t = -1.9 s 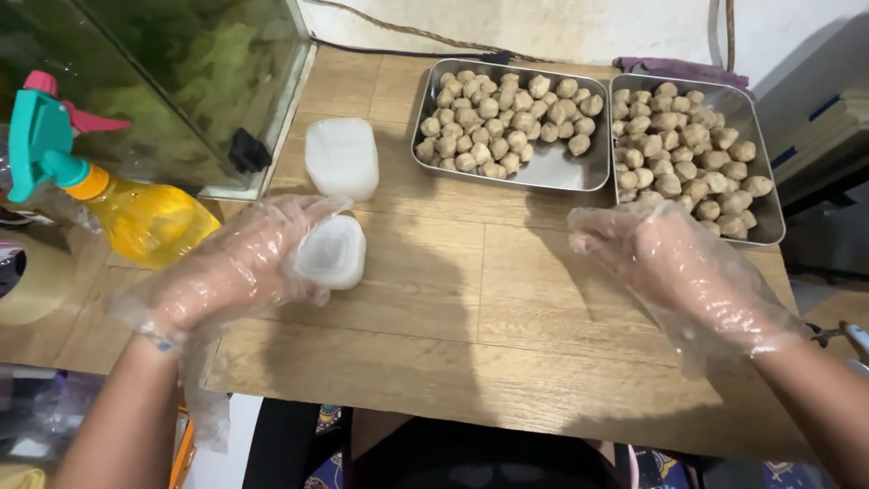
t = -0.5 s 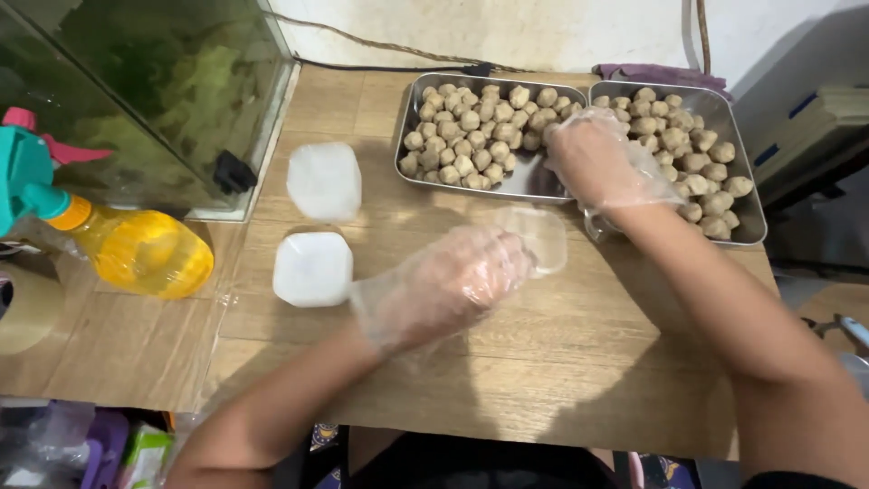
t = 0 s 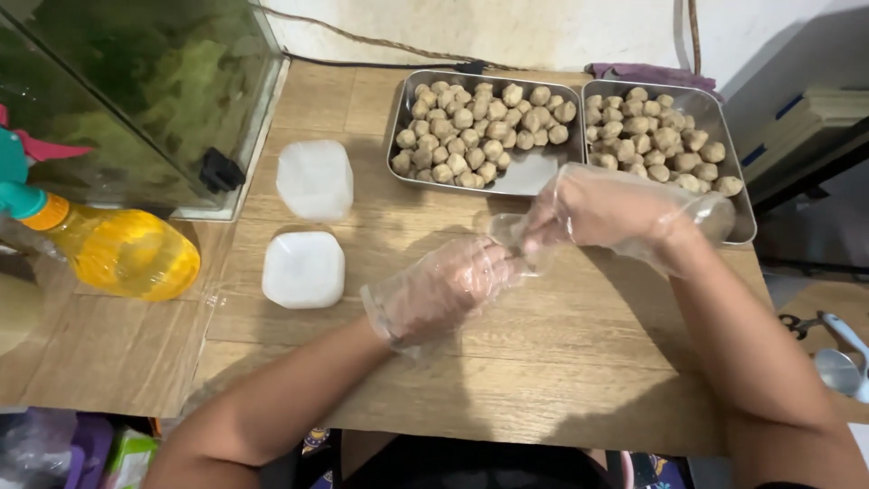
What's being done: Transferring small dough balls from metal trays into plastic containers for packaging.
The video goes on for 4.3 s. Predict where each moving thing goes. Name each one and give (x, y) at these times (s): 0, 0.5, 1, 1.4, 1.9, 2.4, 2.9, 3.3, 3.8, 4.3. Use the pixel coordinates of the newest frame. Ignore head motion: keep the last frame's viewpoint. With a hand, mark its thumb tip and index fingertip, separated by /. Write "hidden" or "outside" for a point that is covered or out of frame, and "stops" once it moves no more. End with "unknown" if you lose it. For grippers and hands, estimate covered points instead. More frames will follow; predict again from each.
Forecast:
dough ball: hidden hidden hidden hidden hidden (512, 175) hidden hidden hidden (519, 229)
left hand: (512, 280)/(505, 282) (509, 285)/(495, 280) (499, 278)/(484, 272) (504, 275)/(489, 265) (502, 276)/(488, 268) (507, 284)/(493, 259) (509, 278)/(488, 259) (511, 275)/(493, 261) (512, 274)/(497, 262) (364, 169)/(345, 195)
right hand: (540, 248)/(531, 240) (507, 174)/(518, 160) (514, 210)/(514, 203) (512, 195)/(513, 180) (500, 208)/(493, 200) (510, 198)/(508, 179) (516, 245)/(522, 241) (513, 258)/(529, 267) (529, 230)/(534, 251) (587, 142)/(575, 143)

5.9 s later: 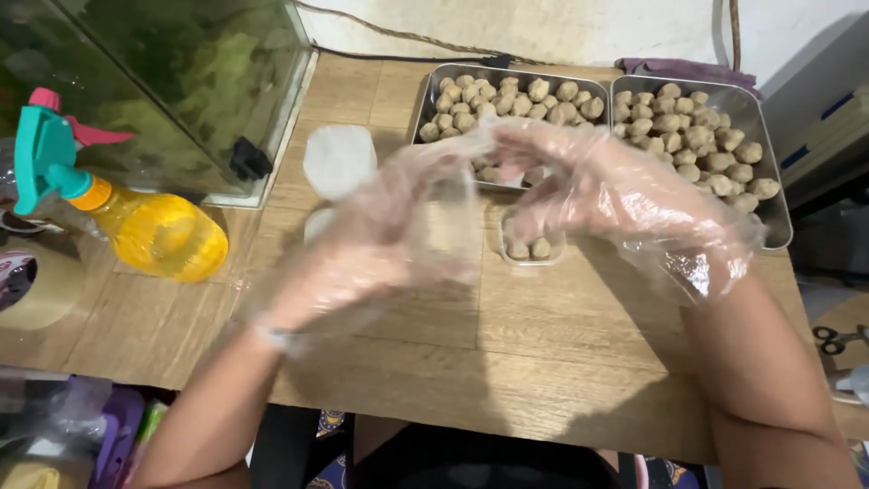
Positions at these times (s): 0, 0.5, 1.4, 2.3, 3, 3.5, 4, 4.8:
clear plastic container: hidden hidden hidden hidden hidden hidden (477, 185) (501, 227)
clear plastic lid: (448, 228) (527, 219) (524, 247) hidden hidden hidden hidden hidden
left hand: (480, 271)/(477, 146) (537, 252)/(531, 161) (523, 252)/(515, 226) (383, 231)/(378, 219) (327, 158)/(288, 165) (301, 153)/(299, 147) (460, 224)/(478, 231) (513, 298)/(521, 250)
right hand: (512, 235)/(474, 132) (525, 242)/(506, 178) (508, 232)/(497, 173) (646, 215)/(557, 183) (580, 241)/(514, 277) (590, 250)/(525, 264) (552, 270)/(519, 230) (576, 214)/(569, 193)

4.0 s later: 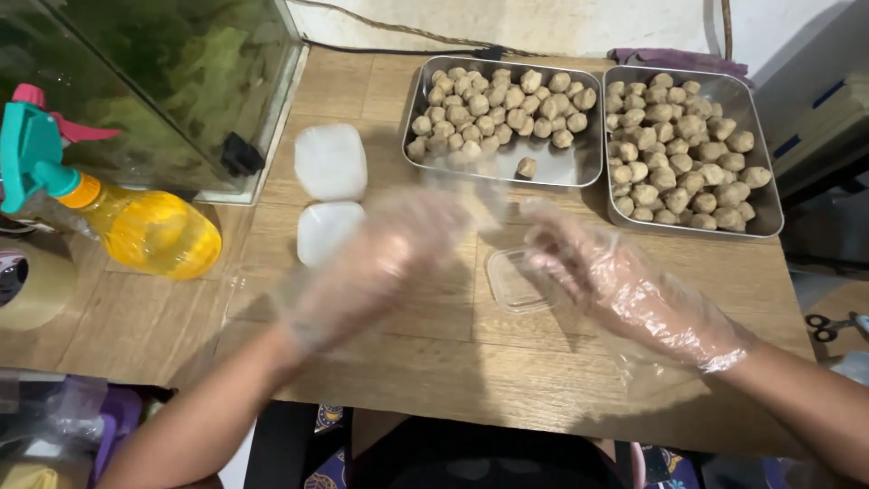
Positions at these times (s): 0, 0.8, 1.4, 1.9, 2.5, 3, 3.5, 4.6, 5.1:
clear plastic container: (464, 179) (491, 221) (491, 220) (501, 224) stops
clear plastic lid: (520, 280) (530, 284) (510, 312) (510, 312) (510, 312) (510, 312) (510, 312) (512, 314) (505, 291)
dough ball: (525, 167) (525, 167) (518, 182) (505, 204) (489, 229) stops
dough ball: hidden hidden hidden hidden hidden hidden hidden (518, 186) (493, 212)
left hand: (447, 219)/(465, 226) (505, 293)/(512, 244) (483, 248)/(504, 241) (499, 250)/(503, 246) (486, 257)/(485, 241) (488, 258)/(482, 248) (505, 264)/(520, 223) (494, 343)/(481, 309) (498, 321)/(482, 314)
right hand: (541, 264)/(507, 225) (567, 208)/(560, 186) (524, 193)/(519, 178) (473, 174)/(481, 167) (517, 188)/(515, 169) (492, 172)/(494, 174) (520, 173)/(522, 177) (523, 196)/(517, 185) (508, 224)/(503, 224)

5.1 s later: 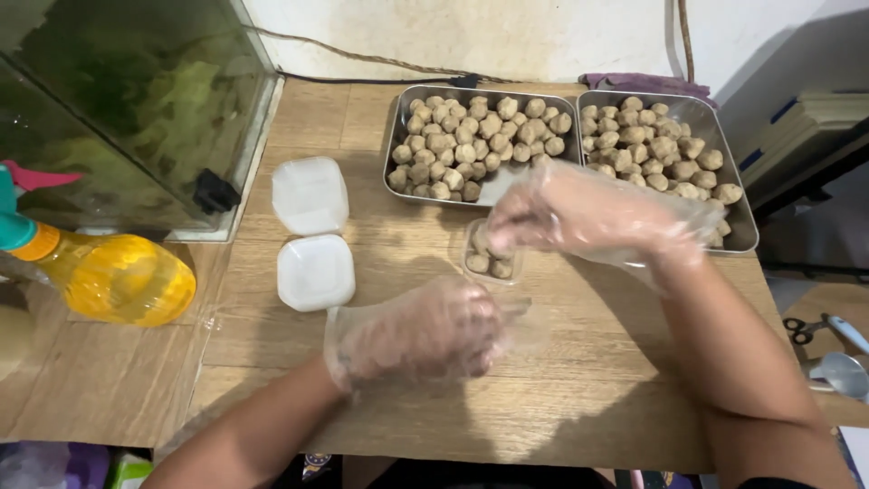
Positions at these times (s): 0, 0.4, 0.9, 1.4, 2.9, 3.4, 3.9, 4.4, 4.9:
clear plastic container: (490, 253) (476, 259) (484, 246) (526, 283) hidden hidden hidden hidden hidden
clear plastic container: hidden hidden hidden hidden (303, 193) (492, 277) (502, 273) stops
clear plastic lid: (497, 315) (474, 253) (485, 243) (527, 279) hidden hidden hidden hidden hidden
left hand: (492, 348)/(475, 341) (454, 237)/(466, 240) (450, 241)/(468, 227) (520, 291)/(519, 259) (250, 177)/(257, 184) (465, 319)/(470, 322) (428, 212)/(429, 207) (465, 193)/(454, 183) (519, 319)/(515, 274)
right hand: (498, 251)/(493, 251) (575, 234)/(483, 214) (487, 244)/(480, 245) (476, 227)/(486, 213) (594, 241)/(543, 233) (581, 235)/(518, 259) (539, 294)/(543, 275) (537, 270)/(534, 258) (548, 182)/(546, 183)

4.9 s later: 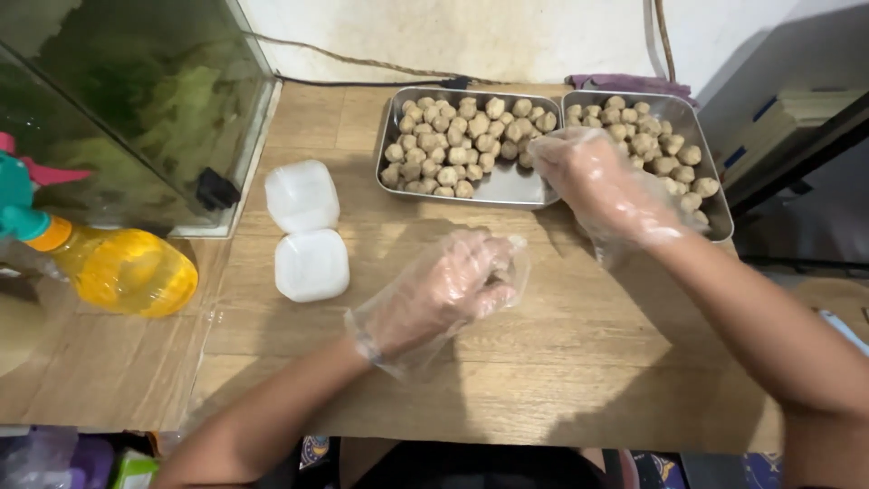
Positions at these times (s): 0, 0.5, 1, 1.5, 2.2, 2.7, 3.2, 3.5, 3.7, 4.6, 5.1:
clear plastic lid: hidden hidden hidden hidden hidden hidden hidden (321, 272) (325, 275) (507, 254) (493, 268)
stack of translucent lids: (311, 265) (311, 265) (311, 265) (311, 265) (311, 265) (311, 265) (315, 272) (319, 276) stops
dough ball: hidden (486, 263) (498, 276) (498, 276) (498, 276) (501, 281) (502, 281) (502, 283) (502, 284) hidden hidden
dough ball: hidden hidden hidden (476, 260) (476, 260) (482, 282) (482, 283) (481, 286) (482, 285) hidden hidden
dough ball: hidden hidden hidden hidden (484, 215) (477, 264) (478, 265) (477, 268) (478, 266) hidden hidden
left hand: (510, 308)/(506, 265) (494, 314)/(492, 235) (501, 251)/(481, 223) (466, 180)/(460, 174) (466, 227)/(479, 222) (457, 245)/(453, 259) (314, 308)/(323, 250) (321, 315)/(323, 243) (322, 299)/(331, 241) (507, 299)/(490, 219) (473, 280)/(471, 262)
right hand: (539, 181)/(537, 182) (510, 225)/(508, 212) (536, 201)/(521, 168) (495, 197)/(493, 192) (512, 247)/(494, 226) (506, 240)/(496, 242) (496, 246)/(488, 240) (498, 247)/(490, 239) (506, 248)/(497, 239) (511, 299)/(489, 215) (494, 304)/(476, 240)

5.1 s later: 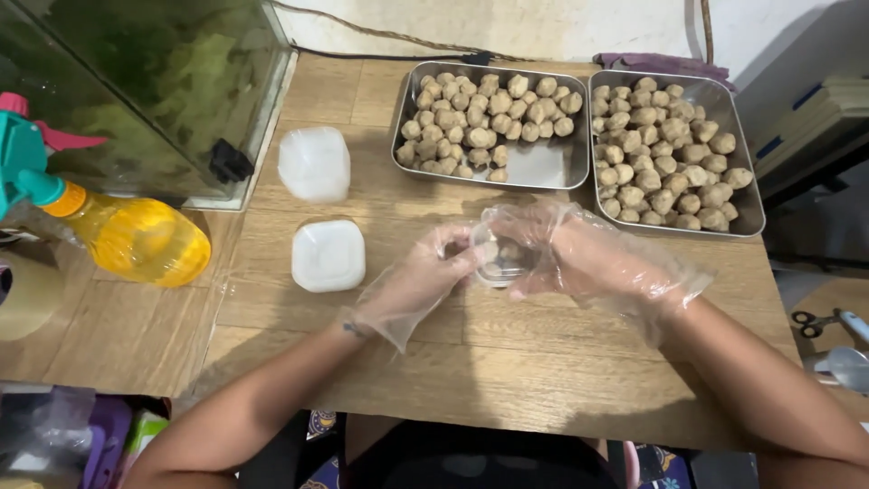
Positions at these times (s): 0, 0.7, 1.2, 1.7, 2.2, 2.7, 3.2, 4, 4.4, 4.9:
clear plastic container: hidden hidden (312, 159) (371, 142) (527, 270) (525, 270) (525, 270) (525, 270) (525, 270) (531, 275)
dough ball: hidden hidden hidden hidden hidden (531, 235) (516, 277) (516, 277) (516, 277) (517, 284)
dough ball: hidden hidden hidden hidden hidden hidden hidden (516, 136) (525, 179) (535, 229)
left hand: (483, 261)/(482, 243) (465, 237)/(475, 245) (302, 176)/(282, 201) (381, 197)/(405, 167) (523, 312)/(520, 318) (505, 178)/(495, 172) (510, 183)/(500, 177) (480, 183)/(464, 189) (480, 162)/(469, 162) (535, 299)/(538, 280)
right hand: (504, 287)/(489, 220) (428, 174)/(426, 181) (551, 219)/(537, 211) (578, 232)/(569, 220) (491, 168)/(496, 163) (535, 255)/(523, 245) (527, 176)/(527, 173) (503, 158)/(507, 137) (537, 266)/(532, 251) (546, 234)/(547, 228)

